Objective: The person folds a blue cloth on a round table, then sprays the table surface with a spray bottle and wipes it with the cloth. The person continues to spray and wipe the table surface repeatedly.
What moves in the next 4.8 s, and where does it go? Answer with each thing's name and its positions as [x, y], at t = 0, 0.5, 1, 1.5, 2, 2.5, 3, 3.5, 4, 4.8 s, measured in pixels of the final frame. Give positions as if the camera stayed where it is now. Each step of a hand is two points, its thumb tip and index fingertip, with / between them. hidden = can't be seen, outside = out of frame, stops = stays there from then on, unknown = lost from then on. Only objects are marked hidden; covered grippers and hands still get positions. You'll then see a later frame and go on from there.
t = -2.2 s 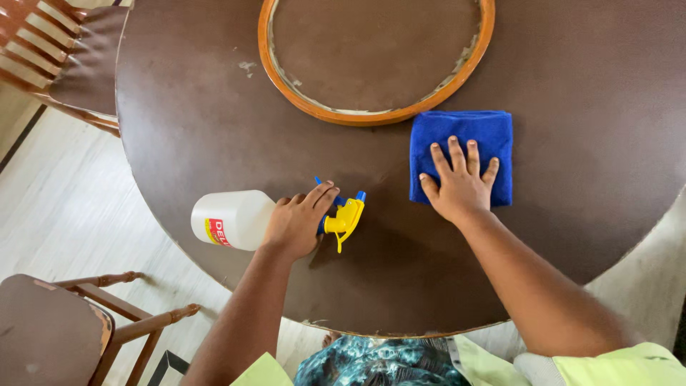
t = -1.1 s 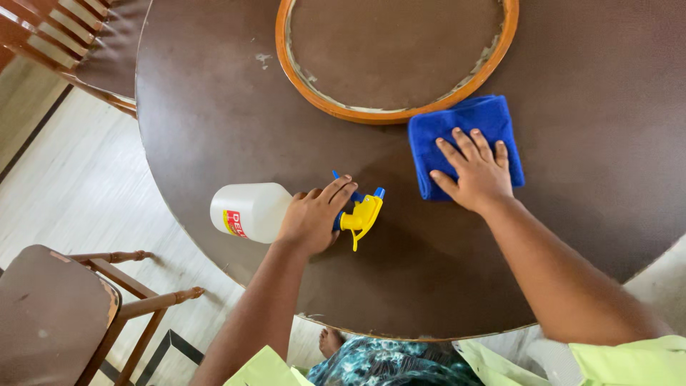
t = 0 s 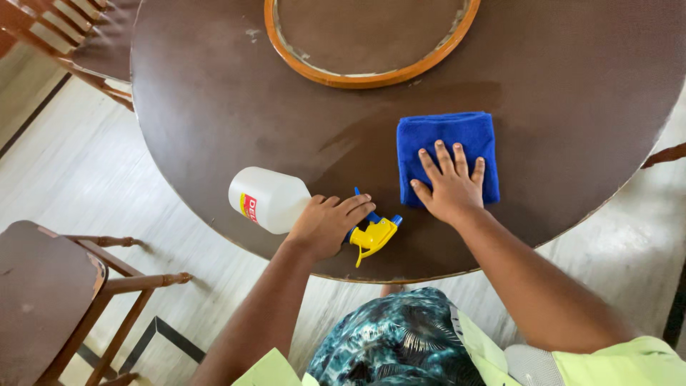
folded blue cloth: [447, 159] [389, 211] [510, 181] [488, 193] [426, 226] [515, 188] [502, 185] [446, 209] [564, 123] [591, 120]
white spray bottle with yellow and blue trigger head: [303, 211] [285, 241] [291, 243] [308, 245] [316, 244] [315, 231] [325, 219] [329, 220] [335, 219] [358, 228]
left hand: [339, 230]/[371, 203] [334, 257]/[350, 212] [339, 255]/[357, 234] [358, 256]/[377, 239] [368, 259]/[385, 221] [364, 249]/[381, 207] [376, 231]/[389, 188] [384, 222]/[391, 180] [389, 228]/[398, 197] [411, 242]/[421, 213]
right hand: [414, 183]/[423, 149] [371, 249]/[367, 213] [471, 202]/[485, 169] [449, 214]/[463, 181] [401, 259]/[403, 225] [480, 216]/[490, 180] [464, 215]/[470, 177] [420, 246]/[412, 206] [518, 138]/[533, 105] [543, 133]/[562, 103]

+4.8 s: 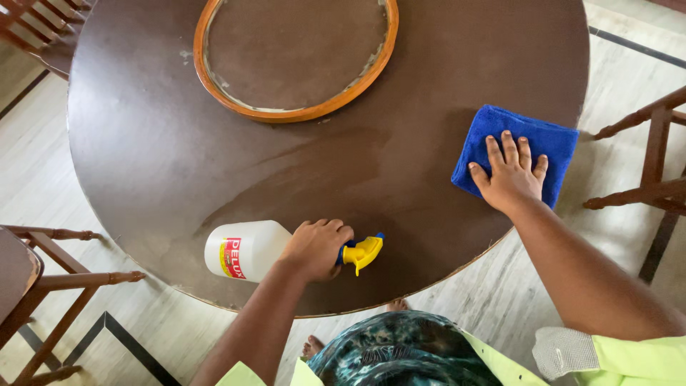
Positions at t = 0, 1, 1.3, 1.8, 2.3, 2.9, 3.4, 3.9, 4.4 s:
folded blue cloth: [514, 157] [421, 174] [371, 186] [321, 252] [360, 218] [456, 167] [389, 217] [366, 240] [453, 202]
white spray bottle with yellow and blue trigger head: [284, 251] [253, 234] [247, 246] [241, 247] [237, 240] [244, 240] [243, 245] [238, 247] [235, 218]
left hand: [337, 266]/[348, 239] [302, 215]/[291, 175] [301, 234]/[296, 188] [297, 244]/[299, 196] [293, 243]/[300, 195] [300, 239]/[305, 194] [295, 236]/[297, 185] [296, 223]/[278, 171] [253, 193]/[240, 153]
right hand: [472, 166]/[491, 138] [388, 210]/[394, 166] [344, 232]/[343, 187] [301, 306]/[288, 262] [339, 260]/[333, 219] [417, 191]/[427, 155] [358, 250]/[361, 212] [346, 280]/[340, 241] [417, 225]/[428, 190]

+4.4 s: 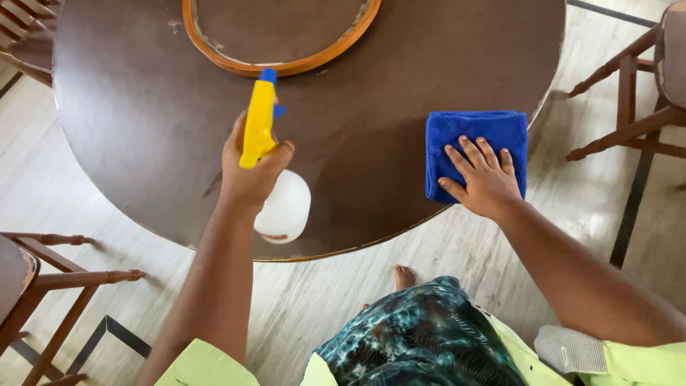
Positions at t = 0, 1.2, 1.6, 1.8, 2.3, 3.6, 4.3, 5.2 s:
folded blue cloth: [476, 157] [517, 133] [528, 118] [528, 116] [444, 143] [498, 125] [456, 158] [429, 155]
white spray bottle with yellow and blue trigger head: [273, 177] [306, 206] [318, 206] [331, 208] [319, 195] [300, 204] [304, 207] [302, 211]
left hand: [291, 149]/[274, 111] [354, 216]/[375, 198] [368, 212]/[384, 196] [380, 215]/[399, 189] [368, 193]/[369, 141] [351, 206]/[356, 157] [351, 209]/[353, 156] [351, 212]/[355, 162]
right hand: [441, 183]/[449, 148] [477, 157]/[491, 121] [489, 141]/[502, 107] [488, 139]/[499, 106] [417, 179]/[414, 143] [478, 165]/[469, 130] [440, 203]/[424, 170] [408, 194]/[402, 159]

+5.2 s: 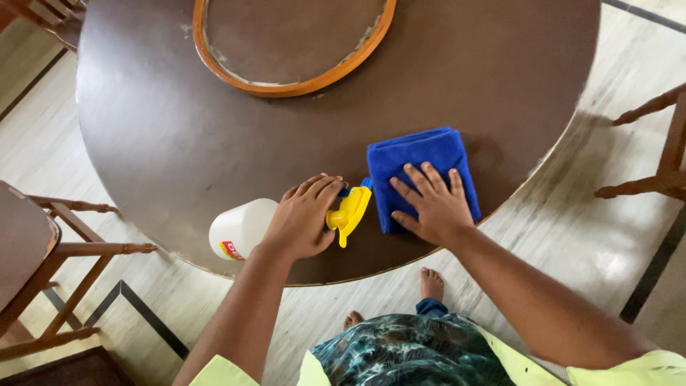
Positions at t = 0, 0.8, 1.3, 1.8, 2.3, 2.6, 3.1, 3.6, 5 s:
folded blue cloth: [422, 179] [541, 132] [538, 128] [464, 149] [393, 155] [353, 153] [408, 106] [496, 80] [461, 178]
white spray bottle with yellow and blue trigger head: [281, 225] [317, 202] [330, 205] [321, 194] [281, 178] [266, 181] [266, 182] [282, 191] [349, 213]
left hand: [331, 231]/[340, 181] [373, 207]/[387, 177] [385, 207]/[397, 171] [373, 184]/[376, 143] [331, 159]/[329, 119] [315, 158]/[310, 118] [319, 161]/[314, 125] [340, 178]/[345, 136] [405, 208]/[415, 165]
right hand: [396, 216]/[395, 179] [498, 153]/[512, 119] [495, 151]/[505, 118] [436, 185]/[433, 149] [372, 198]/[362, 164] [335, 197]/[329, 167] [380, 140]/[383, 106] [451, 104]/[466, 72] [435, 219]/[432, 183]

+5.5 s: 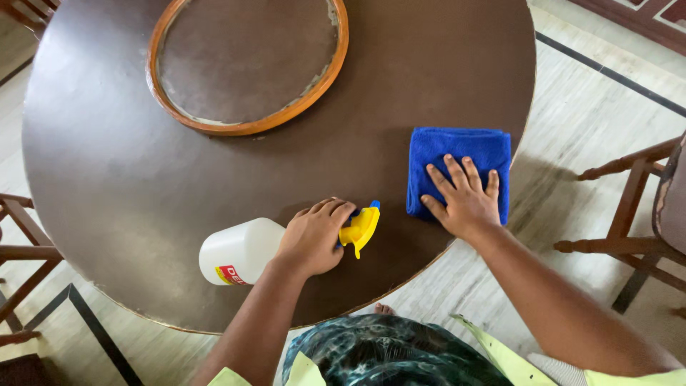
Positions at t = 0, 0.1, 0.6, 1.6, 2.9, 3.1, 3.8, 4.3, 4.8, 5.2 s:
folded blue cloth: [459, 175] [464, 159] [451, 157] [380, 227] [476, 119] [456, 130] [376, 237] [426, 195] [474, 105] [481, 103]
white spray bottle with yellow and blue trigger head: [279, 246] [278, 245] [267, 248] [256, 230] [293, 243] [289, 239] [297, 238] [291, 244] [287, 253] [281, 248]
left hand: [339, 246]/[352, 209] [337, 249]/[353, 217] [328, 249]/[343, 213] [317, 226]/[331, 189] [354, 235]/[357, 197] [351, 223]/[350, 183] [345, 217]/[339, 175] [346, 222]/[343, 181] [344, 226]/[344, 198] [340, 230]/[341, 191]
right hand: [423, 200]/[430, 166] [427, 183]/[435, 150] [414, 181]/[424, 148] [348, 261]/[352, 224] [442, 151]/[445, 117] [427, 167]/[424, 131] [374, 286]/[352, 257] [418, 240]/[397, 206] [446, 137]/[445, 104] [448, 126]/[453, 88]

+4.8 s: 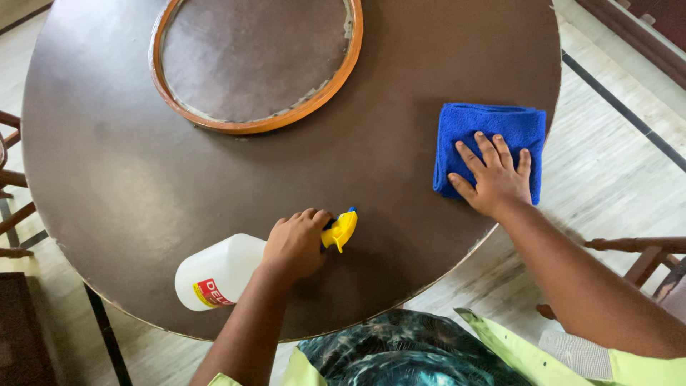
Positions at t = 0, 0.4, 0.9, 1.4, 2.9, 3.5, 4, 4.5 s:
folded blue cloth: [489, 153] [497, 154] [417, 171] [339, 206] [422, 169] [444, 170] [451, 170] [367, 199]
white spray bottle with yellow and blue trigger head: [258, 262] [253, 255] [228, 250] [174, 230] [187, 278] [226, 276] [222, 280] [196, 274]
left hand: [323, 247]/[330, 219] [317, 250]/[329, 211] [284, 230]/[283, 198] [206, 199]/[169, 173] [220, 258]/[163, 216] [290, 288]/[292, 248] [287, 274]/[277, 227] [243, 245]/[215, 205]
right hand: [452, 179]/[460, 144] [457, 168]/[473, 130] [383, 199]/[387, 160] [314, 243]/[307, 203] [388, 197]/[390, 158] [410, 192]/[416, 155] [416, 194]/[421, 156] [345, 238]/[336, 200]

